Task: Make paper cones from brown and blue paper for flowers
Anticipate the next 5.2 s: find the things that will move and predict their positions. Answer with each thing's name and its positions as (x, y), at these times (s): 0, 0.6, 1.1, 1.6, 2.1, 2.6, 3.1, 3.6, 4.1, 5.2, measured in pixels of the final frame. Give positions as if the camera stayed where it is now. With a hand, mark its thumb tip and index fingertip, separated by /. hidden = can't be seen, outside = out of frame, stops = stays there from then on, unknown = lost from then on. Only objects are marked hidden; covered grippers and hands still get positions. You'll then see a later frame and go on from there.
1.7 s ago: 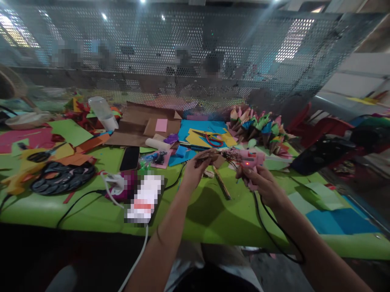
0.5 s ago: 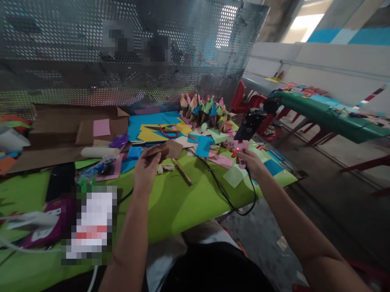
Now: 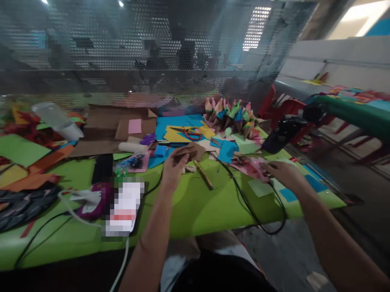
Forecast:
left hand: (191, 154)/(188, 149) (195, 158)/(192, 152) (195, 159)/(193, 154) (195, 159)/(189, 156) (197, 161)/(191, 157) (199, 162)/(192, 157) (197, 165)/(192, 158) (196, 166)/(192, 158) (194, 161)/(190, 158) (194, 164)/(198, 163)
right hand: (258, 164)/(263, 171) (203, 159)/(201, 148) (195, 158)/(196, 152) (195, 157)/(196, 154) (194, 161)/(193, 155) (194, 161)/(193, 156) (193, 163)/(191, 160) (192, 164)/(188, 158) (198, 159)/(196, 149) (200, 162)/(201, 161)

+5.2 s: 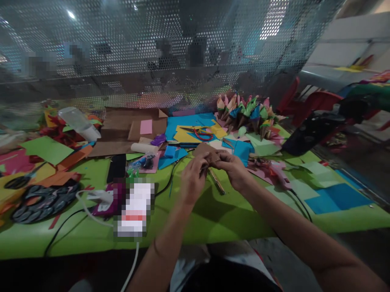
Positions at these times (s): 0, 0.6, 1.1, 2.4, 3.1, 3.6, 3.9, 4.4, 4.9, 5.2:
left hand: (204, 166)/(209, 166) (205, 167)/(211, 166) (205, 167)/(210, 166) (203, 166)/(209, 165) (203, 166)/(209, 166) (201, 165)/(202, 155) (197, 156)/(200, 158) (205, 162)/(201, 165) stops
right hand: (211, 165)/(213, 164) (214, 165)/(214, 163) (215, 163)/(215, 163) (217, 162)/(216, 160) (216, 163)/(217, 161) (218, 157)/(221, 157) (219, 154)/(221, 157) (218, 157)/(219, 158) stops

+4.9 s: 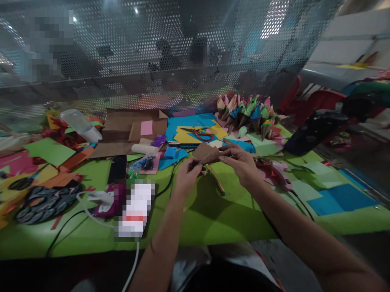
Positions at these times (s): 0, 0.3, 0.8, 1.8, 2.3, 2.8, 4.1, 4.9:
left hand: (205, 164)/(202, 166) (207, 164)/(203, 167) (207, 162)/(206, 158) (207, 164)/(207, 159) (211, 169)/(210, 158) (207, 171)/(206, 159) (211, 171)/(207, 164) (214, 169)/(211, 165)
right hand: (218, 157)/(219, 159) (217, 158)/(218, 160) (216, 159)/(217, 161) (215, 158)/(218, 164) (214, 160)/(217, 164) (210, 166)/(211, 166) (213, 164)/(211, 165) (215, 161)/(213, 163)

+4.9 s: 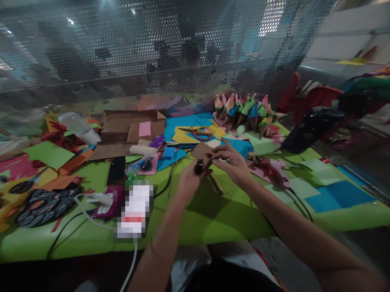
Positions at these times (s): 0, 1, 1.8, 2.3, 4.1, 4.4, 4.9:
pink hot glue gun: (274, 167) (274, 167) (279, 166) hidden (244, 160) stops
right hand: (212, 160)/(211, 163) (212, 157)/(211, 158) (275, 171)/(284, 174) unknown

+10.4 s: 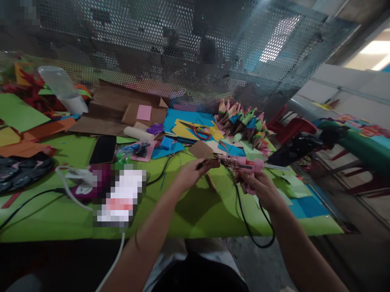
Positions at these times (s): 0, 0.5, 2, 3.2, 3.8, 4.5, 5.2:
pink hot glue gun: (246, 165) (244, 165) (245, 167) (250, 167) (285, 165) (265, 175) (272, 175)
left hand: (213, 165)/(213, 168) (214, 165)/(215, 167) (214, 165)/(215, 166) (213, 165)/(214, 166) (211, 164)/(213, 160) (211, 165)/(212, 158) (207, 165)/(211, 152)
right hand: (240, 173)/(236, 179) (239, 172)/(234, 181) (239, 174)/(235, 181) (244, 172)/(239, 177) (278, 167)/(275, 173) (267, 173)/(271, 182) (217, 158)/(220, 162)

